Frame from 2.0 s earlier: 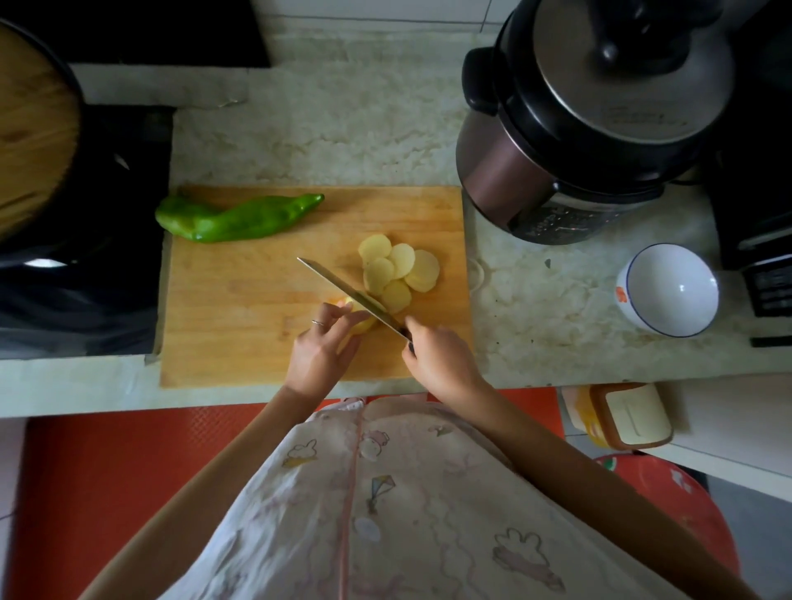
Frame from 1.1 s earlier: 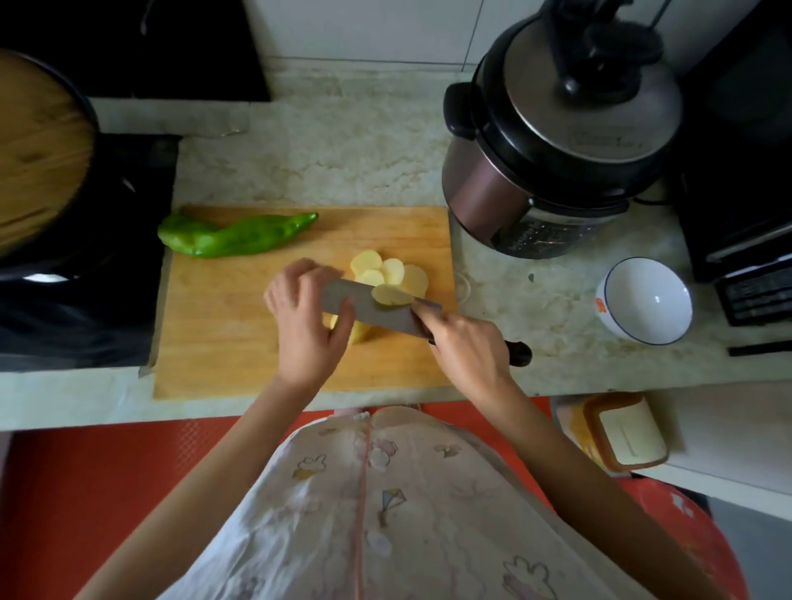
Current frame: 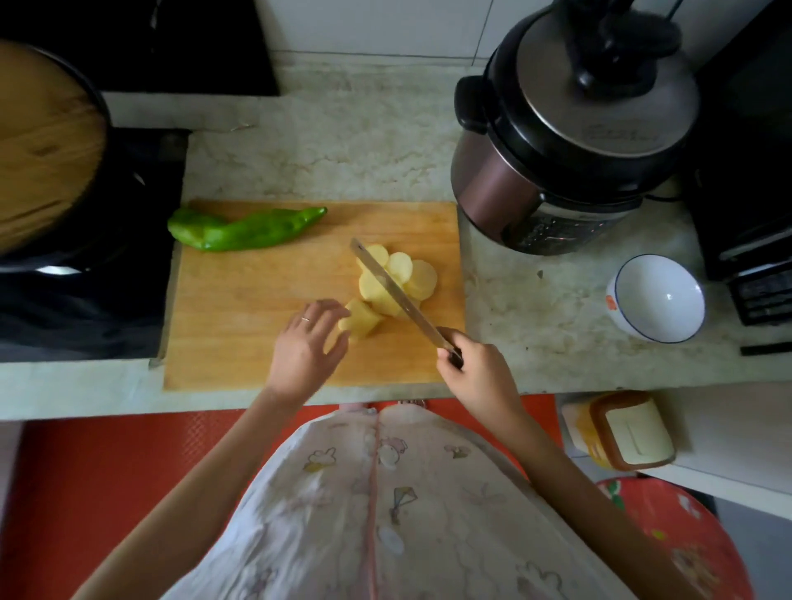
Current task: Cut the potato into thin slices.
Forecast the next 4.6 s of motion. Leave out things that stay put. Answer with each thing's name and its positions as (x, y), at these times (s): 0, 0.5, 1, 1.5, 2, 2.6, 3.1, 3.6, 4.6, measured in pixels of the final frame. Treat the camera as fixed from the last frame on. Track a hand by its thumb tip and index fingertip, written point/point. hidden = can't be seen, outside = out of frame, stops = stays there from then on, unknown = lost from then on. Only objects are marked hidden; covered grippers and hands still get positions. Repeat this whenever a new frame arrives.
steel cleaver with black handle: (406, 301) (359, 323) (357, 320) (358, 316) (349, 307) (356, 305) (352, 288) (394, 303) (434, 322)
thin potato slice: hidden hidden hidden hidden hidden hidden hidden (404, 297) (393, 266)
left hand: (345, 327)/(345, 312) (355, 333)/(357, 322) (357, 330)/(360, 317) (357, 332)/(361, 320) (357, 333)/(362, 317) (355, 332)/(360, 317) (357, 335)/(361, 320) (323, 279)/(315, 262) (383, 271)/(399, 249)
right hand: (443, 347)/(431, 331) (421, 371)/(405, 347) (410, 361)/(396, 338) (404, 348)/(397, 340) (394, 339)/(394, 346) (400, 341)/(406, 350) (391, 322)/(400, 330) (453, 328)/(435, 301) (500, 337)/(485, 312)

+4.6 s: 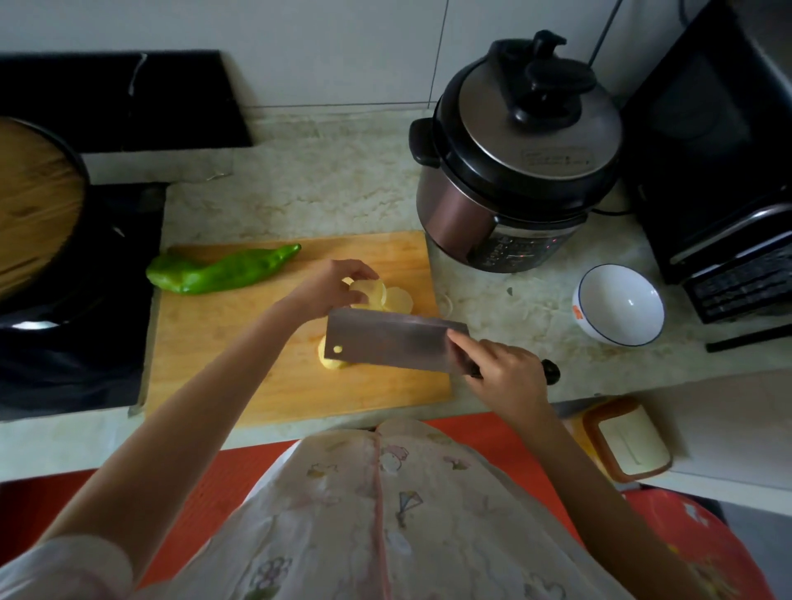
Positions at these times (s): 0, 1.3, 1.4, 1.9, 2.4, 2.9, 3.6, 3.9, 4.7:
steel cleaver with black handle: (408, 343) (335, 351) (336, 351) (333, 350) (329, 350) (330, 341) (329, 333) (332, 335) (358, 331)
left hand: (357, 299)/(372, 276) (333, 359)/(336, 348) (333, 358)/(334, 351) (333, 359)/(336, 350) (334, 355)/(337, 348) (334, 361)/(335, 349) (333, 360)/(337, 348) (332, 360)/(336, 347) (277, 337)/(285, 330)
right hand: (473, 352)/(456, 329) (391, 389)/(379, 370) (388, 388)/(379, 371) (384, 385)/(376, 368) (376, 387)/(373, 374) (379, 378)/(376, 368) (371, 371)/(370, 366) (372, 371)/(371, 363) (417, 355)/(403, 329)

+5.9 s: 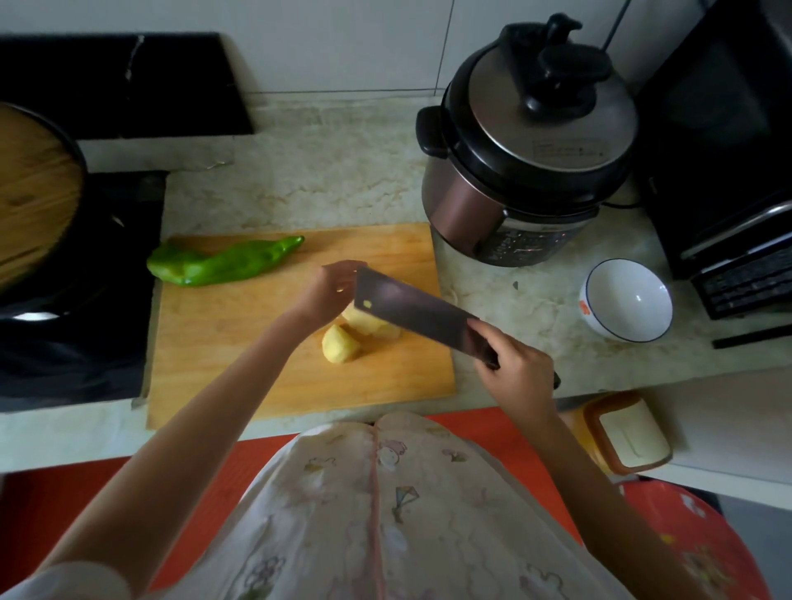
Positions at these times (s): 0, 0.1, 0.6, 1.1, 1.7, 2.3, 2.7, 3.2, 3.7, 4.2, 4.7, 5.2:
steel cleaver with black handle: (427, 317) (417, 301) (338, 332) (333, 341) (332, 340) (332, 329) (336, 326) (330, 330) (371, 347) (380, 360) (403, 346) (373, 317)
thin potato slice: hidden hidden hidden hidden hidden hidden hidden hidden (379, 337) (374, 332) (365, 290) (363, 316)
left hand: (344, 288)/(359, 267) (333, 285)/(343, 271) (339, 357)/(344, 343) (336, 357)/(340, 345) (336, 354)/(337, 346) (336, 357)/(339, 347) (335, 356)/(340, 346) (338, 358)/(340, 347) (292, 295)/(276, 276) (386, 354)/(400, 310) (343, 303)/(349, 278) (338, 361)/(342, 346)
right hand: (481, 341)/(472, 323) (467, 340)/(457, 323) (388, 376)/(377, 358) (386, 386)/(378, 371) (380, 380)/(378, 373) (373, 370)/(374, 368) (374, 365)/(374, 362) (371, 363)/(374, 362) (438, 364)/(422, 340) (449, 368)/(422, 335) (467, 345)/(459, 333) (404, 361)/(401, 349)

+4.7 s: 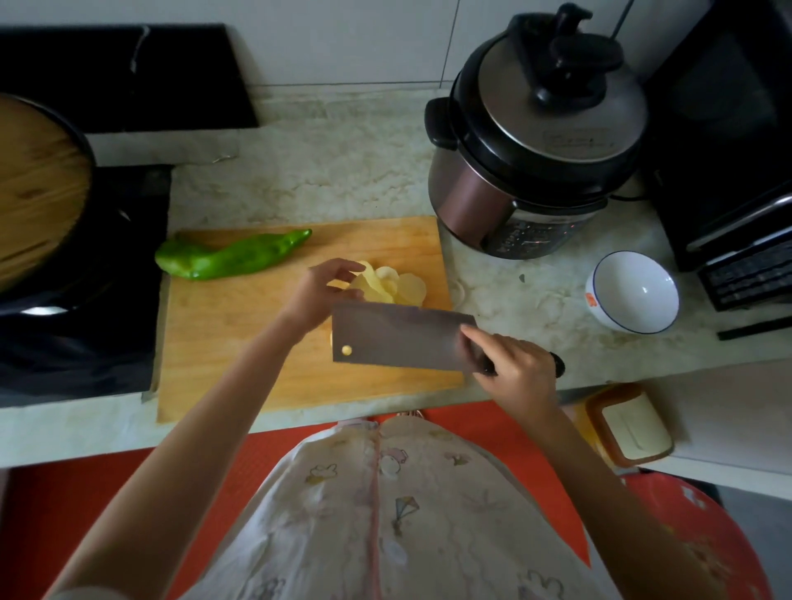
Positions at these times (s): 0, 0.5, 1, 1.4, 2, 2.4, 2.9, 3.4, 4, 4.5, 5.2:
steel cleaver with black handle: (415, 338) (384, 308) (344, 335) (343, 335) (342, 334) (337, 325) (343, 324) (337, 320) (345, 325) (391, 332) (421, 334)
thin potato slice: (375, 282) (371, 309) stops
thin potato slice: hidden hidden hidden hidden hidden hidden hidden hidden (366, 318) (392, 310) (368, 279)
left hand: (353, 295)/(359, 270) (349, 352)/(354, 338) (341, 352)/(351, 342) (341, 350)/(348, 344) (342, 344)/(346, 346) (349, 346)/(347, 346) (346, 344)/(344, 345) (347, 346)/(345, 347) (320, 344)/(324, 340) (404, 330)/(400, 276) (354, 288)/(365, 261)
right hand: (478, 336)/(470, 324) (416, 352)/(412, 340) (398, 376)/(390, 363) (396, 380)/(388, 365) (394, 374)/(389, 363) (385, 366)/(382, 354) (392, 363)/(391, 364) (379, 356)/(377, 345) (405, 353)/(396, 325) (447, 333)/(427, 305) (493, 332)/(476, 316)

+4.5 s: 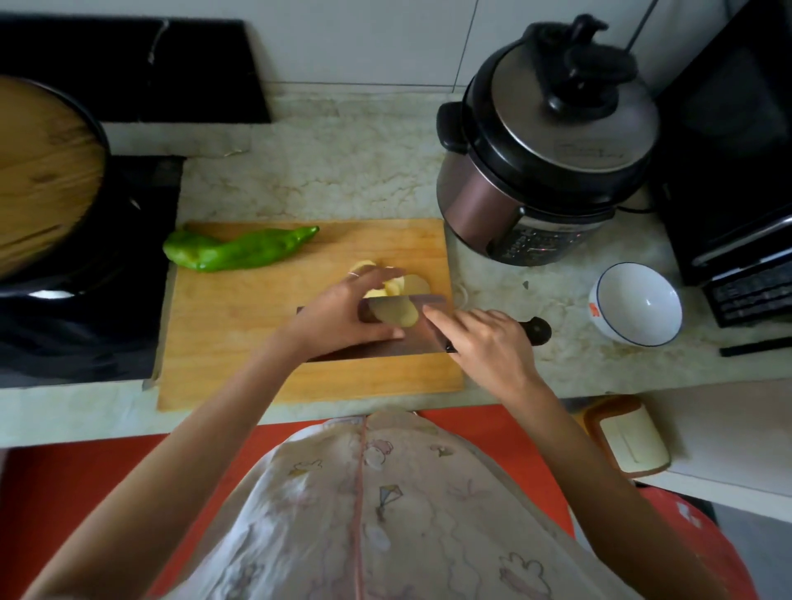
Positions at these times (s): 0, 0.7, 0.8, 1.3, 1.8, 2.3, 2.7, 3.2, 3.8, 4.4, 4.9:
steel cleaver with black handle: (394, 332) (423, 335) (430, 330) (387, 300) (338, 333) (338, 333) (339, 333) (338, 330) (334, 319) (345, 322) (332, 314)
thin potato slice: (395, 310) (372, 279) (378, 277) (374, 292) stops
left hand: (406, 331)/(405, 277) (358, 287)/(370, 260) (357, 290)/(371, 261) (343, 345)/(344, 329) (344, 350)/(347, 340) (346, 350)/(350, 341) (337, 348)/(348, 343) (346, 340)/(350, 344) (348, 340)/(346, 344) (346, 337)/(343, 344) (334, 339)/(333, 341)
right hand: (449, 336)/(430, 306) (495, 337)/(479, 320) (496, 340)/(486, 321) (414, 346)/(414, 336) (392, 384)/(388, 368) (392, 386)/(389, 370) (390, 387)/(388, 372) (385, 372)/(380, 357) (378, 358)/(376, 352) (386, 364)/(385, 355) (374, 352)/(371, 337)

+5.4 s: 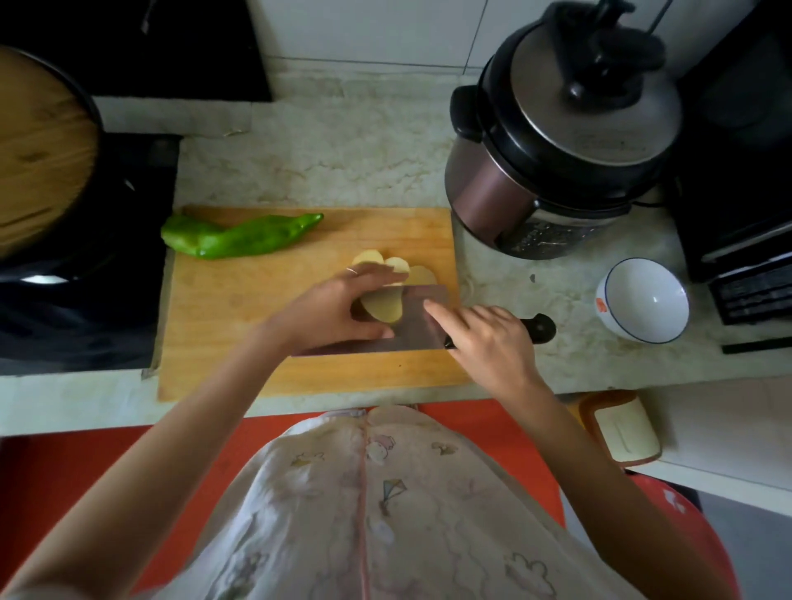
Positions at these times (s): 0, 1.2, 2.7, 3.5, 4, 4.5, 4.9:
steel cleaver with black handle: (394, 324) (366, 319) (343, 329) (345, 311) (365, 301) (405, 336) (429, 346)
thin potato slice: (382, 304) (386, 279) (386, 279) (386, 279) (386, 279) hidden hidden
thin potato slice: hidden hidden hidden hidden (379, 308) (402, 317) (375, 273)
left hand: (395, 331)/(406, 276) (348, 350)/(354, 332) (344, 344)/(351, 342) (351, 339)/(351, 342) (324, 328)/(326, 325) (417, 341)/(432, 286) (384, 290)/(382, 257)
right hand: (452, 326)/(432, 301) (411, 362)/(403, 346) (386, 372)/(379, 349) (387, 353)/(385, 334) (415, 348)/(412, 337) (460, 359)/(446, 323) (499, 346)/(481, 331)

